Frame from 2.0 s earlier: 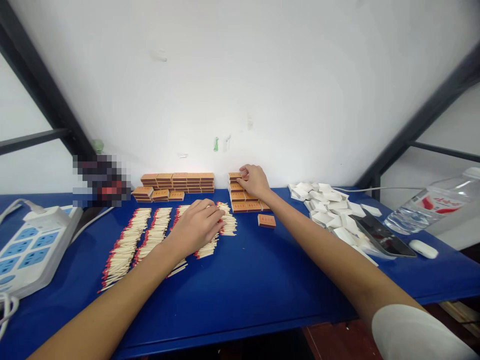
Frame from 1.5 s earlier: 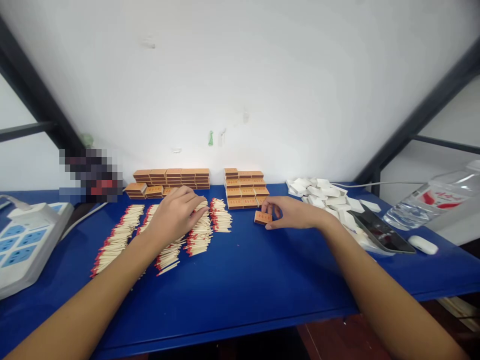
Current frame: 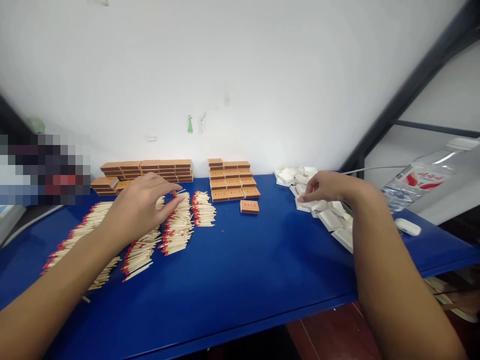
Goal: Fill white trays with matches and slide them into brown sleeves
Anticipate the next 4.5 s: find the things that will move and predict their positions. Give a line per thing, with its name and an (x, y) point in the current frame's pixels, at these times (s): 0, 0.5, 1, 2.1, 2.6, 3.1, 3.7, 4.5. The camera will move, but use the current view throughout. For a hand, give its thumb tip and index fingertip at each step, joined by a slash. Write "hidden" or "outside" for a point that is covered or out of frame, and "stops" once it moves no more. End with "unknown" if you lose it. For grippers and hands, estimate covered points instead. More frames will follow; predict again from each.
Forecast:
white matchbox tray: (301, 190) (263, 175) (207, 215) (207, 212) (206, 212) (197, 200) (195, 201) (206, 216)
left hand: (183, 197)/(182, 192) (192, 204)/(191, 193) (203, 220)/(203, 208) (204, 223)/(203, 208) (202, 219)/(202, 211) (193, 208)/(191, 199) (191, 207)/(189, 198) (206, 224)/(205, 210)
right hand: (299, 199)/(311, 199) (275, 184)/(281, 187) (214, 221)/(216, 223) (223, 211)/(225, 213) (205, 239)/(200, 253) unknown

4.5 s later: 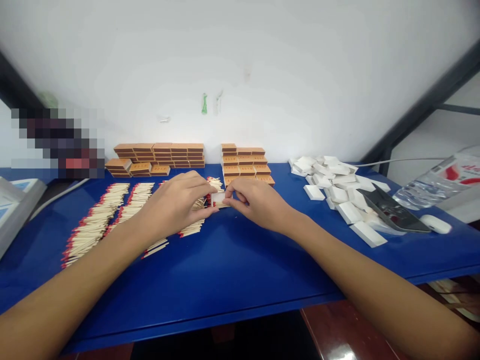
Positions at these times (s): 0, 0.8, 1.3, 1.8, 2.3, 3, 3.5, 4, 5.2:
white matchbox tray: (219, 200) (209, 188) (209, 188) (209, 189) (210, 191) (219, 201) (219, 203) (209, 187) (220, 204)
red-tipped match: hidden hidden hidden (216, 213) (218, 214) (220, 199) hidden hidden hidden
left hand: (219, 208)/(217, 194) (204, 195)/(203, 183) (203, 195)/(201, 184) (203, 196)/(202, 184) (204, 198)/(206, 186) (216, 209)/(215, 195) (219, 211)/(217, 197) (207, 196)/(204, 184) (219, 212)/(219, 198)
right hand: (228, 199)/(230, 201) (229, 206)/(231, 209) (230, 207)/(232, 210) (223, 212)/(225, 215) (225, 211)/(228, 214) (227, 197)/(230, 199) stops

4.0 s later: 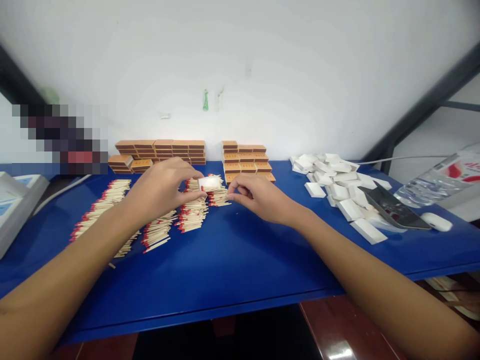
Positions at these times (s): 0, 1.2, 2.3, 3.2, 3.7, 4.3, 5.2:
white matchbox tray: (209, 183) (221, 200) (210, 185) (221, 200) (210, 184) (209, 185) (217, 194)
left hand: (208, 192)/(204, 181) (220, 208)/(220, 194) (207, 192)/(203, 181) (219, 208)/(219, 195) (206, 192)/(203, 181) (206, 193)/(204, 182) (216, 203)/(214, 188)
right hand: (228, 196)/(232, 199) (226, 195)/(230, 197) (227, 205)/(229, 206) (227, 195)/(228, 199) (225, 205)/(225, 208) (227, 204)/(229, 207) (229, 190)/(232, 193)

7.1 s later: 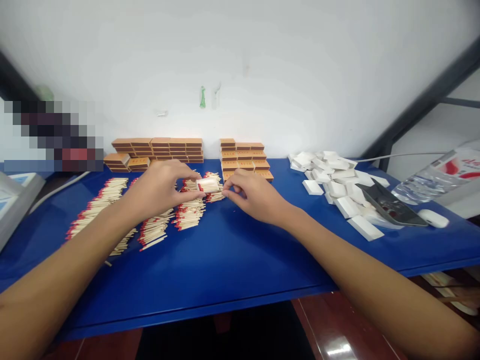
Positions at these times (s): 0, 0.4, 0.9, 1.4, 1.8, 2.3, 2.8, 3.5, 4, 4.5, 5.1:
right hand: (226, 192)/(227, 195) (225, 202)/(225, 203) (223, 202)/(224, 205) (222, 205)/(223, 209) (225, 187)/(227, 191) (227, 194)/(228, 197) (230, 201)/(232, 204) (229, 190)/(231, 193) (227, 196)/(228, 197) (227, 201)/(229, 202) (221, 198)/(225, 200)

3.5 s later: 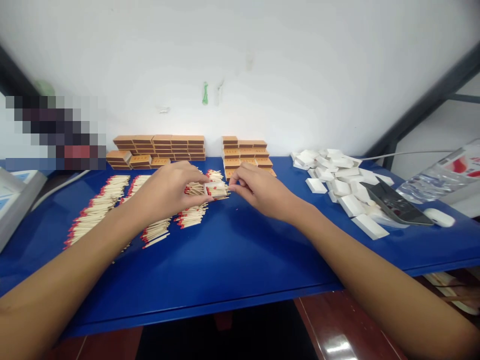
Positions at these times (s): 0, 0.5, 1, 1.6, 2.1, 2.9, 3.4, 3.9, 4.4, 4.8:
white matchbox tray: (216, 189) (210, 180) (209, 181) (210, 181) (210, 181) (210, 182) (218, 190) (214, 183) stops
red-tipped match: hidden hidden hidden (221, 202) (223, 206) (225, 207) (220, 189) hidden hidden hidden
left hand: (215, 197)/(211, 185) (208, 186)/(204, 178) (206, 188)/(204, 178) (206, 188)/(203, 177) (205, 188)/(203, 178) (206, 189)/(203, 178) (217, 198)/(212, 186) (212, 190)/(209, 180) (209, 188)/(207, 180) (208, 189)/(206, 180)
right hand: (232, 187)/(233, 191) (229, 193)/(231, 195) (229, 198)/(231, 199) (224, 196)/(227, 197) (229, 203)/(225, 204) (231, 206)/(234, 204) (229, 189)/(231, 192) (229, 190)/(230, 192) (232, 200)/(232, 203) (233, 203)/(234, 205)

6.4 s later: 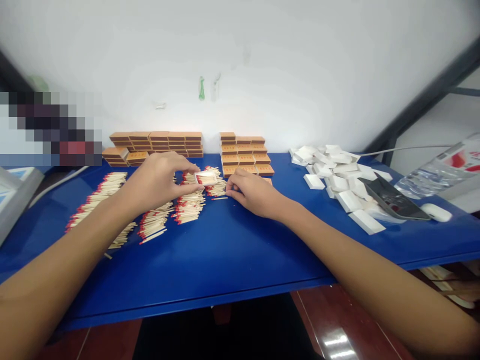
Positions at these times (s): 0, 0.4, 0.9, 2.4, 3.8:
white matchbox tray: (206, 178) (206, 177) (206, 180) (205, 177) (216, 187)
left hand: (203, 184)/(200, 175) (202, 183)/(199, 175) (202, 185)/(200, 176) (203, 182)/(198, 175) (217, 197)/(212, 186)

